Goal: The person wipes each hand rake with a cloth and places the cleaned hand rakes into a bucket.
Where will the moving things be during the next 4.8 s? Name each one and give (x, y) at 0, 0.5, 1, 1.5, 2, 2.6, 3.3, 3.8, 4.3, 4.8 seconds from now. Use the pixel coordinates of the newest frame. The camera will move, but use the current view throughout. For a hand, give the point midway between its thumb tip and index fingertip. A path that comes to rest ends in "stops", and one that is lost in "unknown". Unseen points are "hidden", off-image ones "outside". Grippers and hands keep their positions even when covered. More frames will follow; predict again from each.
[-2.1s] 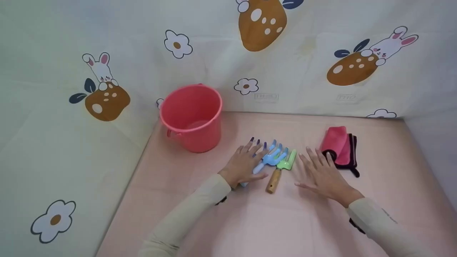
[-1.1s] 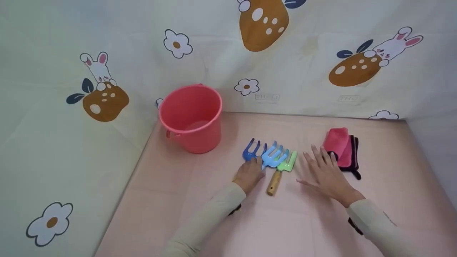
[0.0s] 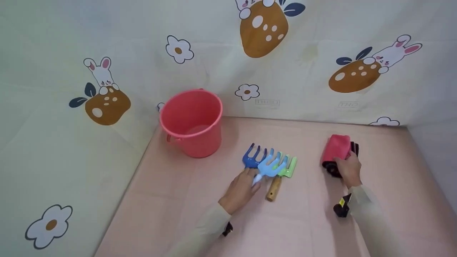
light blue hand rake: (266, 170) (264, 175) (260, 181) (258, 181) (260, 180) (270, 178) (276, 178) (278, 179) (278, 183) (279, 184)
pink cloth with black trim: (337, 152) (325, 164) (325, 172) (326, 176) (334, 176) (319, 192) (284, 202) (290, 200) (291, 203) (293, 203)
left hand: (257, 180) (255, 188) (250, 194) (248, 194) (251, 192) (264, 192) (272, 198) (278, 197) (277, 199) (276, 201)
right hand: (339, 156) (336, 164) (329, 176) (329, 177) (336, 169) (318, 181) (275, 196) (284, 194) (287, 197) (289, 195)

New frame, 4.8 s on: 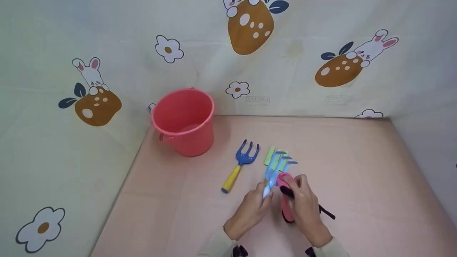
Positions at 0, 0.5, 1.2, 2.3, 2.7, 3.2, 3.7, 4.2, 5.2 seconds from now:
pink cloth with black trim: (286, 193) (292, 192) (292, 191) (284, 196) (283, 196) (279, 189) (284, 184) (285, 181) (283, 198)
right hand: (282, 187) (287, 181) (286, 180) (276, 184) (271, 181) (271, 175) (277, 168) (276, 172) (271, 185)

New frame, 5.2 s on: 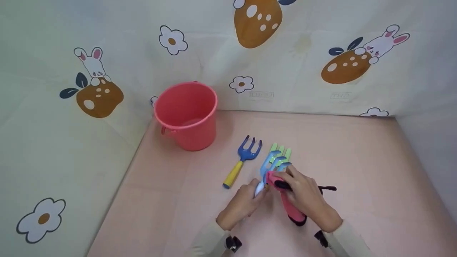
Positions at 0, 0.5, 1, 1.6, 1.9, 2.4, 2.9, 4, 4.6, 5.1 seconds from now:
light blue hand rake: (266, 173) (267, 171) (269, 175) (272, 179) (272, 179) (265, 180) (269, 167) (277, 184) stops
pink cloth with black trim: (286, 195) (283, 194) (286, 188) (288, 186) (289, 185) (304, 176) (284, 194) (290, 187) stops
left hand: (264, 191) (266, 189) (267, 190) (268, 192) (268, 192) (259, 195) (266, 190) (269, 198) stops
right hand: (274, 182) (271, 181) (277, 173) (281, 169) (283, 167) (302, 160) (273, 180) (281, 168) stops

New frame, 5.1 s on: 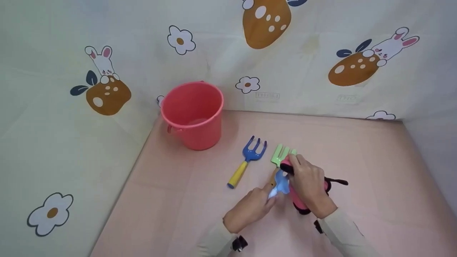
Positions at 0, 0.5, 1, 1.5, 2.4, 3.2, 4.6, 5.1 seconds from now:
light blue hand rake: (281, 185) (273, 184) (270, 171) (277, 164) (278, 166) (276, 172) (281, 167) (284, 168)
pink cloth with black trim: (293, 186) (307, 174) (310, 175) (291, 188) (290, 192) (309, 180) (292, 187) (288, 191)
left hand: (274, 198) (267, 198) (265, 186) (271, 176) (270, 183) (267, 188) (272, 184) (274, 185)
right hand: (287, 165) (305, 159) (314, 156) (293, 172) (295, 172) (312, 165) (294, 167) (292, 167)

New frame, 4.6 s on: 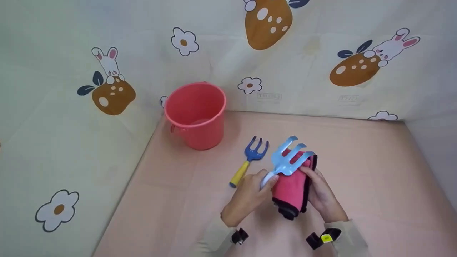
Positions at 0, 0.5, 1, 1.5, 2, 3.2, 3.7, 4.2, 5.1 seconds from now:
light blue hand rake: (283, 166) (285, 167) (285, 171) (282, 173) (282, 178) (281, 174) (285, 174) (284, 172) (280, 173)
pink cloth with black trim: (293, 186) (290, 190) (297, 184) (307, 176) (312, 175) (303, 179) (295, 182) (286, 185) (296, 171)
left hand: (273, 183) (276, 184) (275, 184) (274, 190) (272, 195) (271, 191) (275, 189) (274, 184) (271, 189)
right hand: (295, 166) (293, 166) (304, 163) (313, 158) (314, 160) (307, 161) unknown

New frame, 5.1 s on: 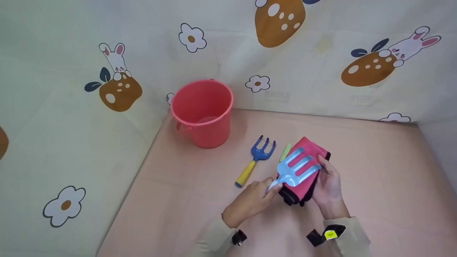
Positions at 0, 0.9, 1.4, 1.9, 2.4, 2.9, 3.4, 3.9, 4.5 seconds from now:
light blue hand rake: (287, 175) (284, 180) (276, 171) (281, 161) (281, 164) (283, 178) (285, 182) (272, 179) (276, 168)
pink cloth with black trim: (304, 173) (316, 165) (324, 164) (284, 176) (285, 174) (292, 170) (290, 165) (319, 162) (283, 183)
left hand: (277, 191) (276, 192) (269, 186) (273, 186) (275, 189) (274, 195) (278, 197) (266, 194) (270, 190)
right hand: (314, 154) (313, 158) (323, 160) (278, 177) (278, 173) (285, 167) (287, 165) (313, 155) (277, 183)

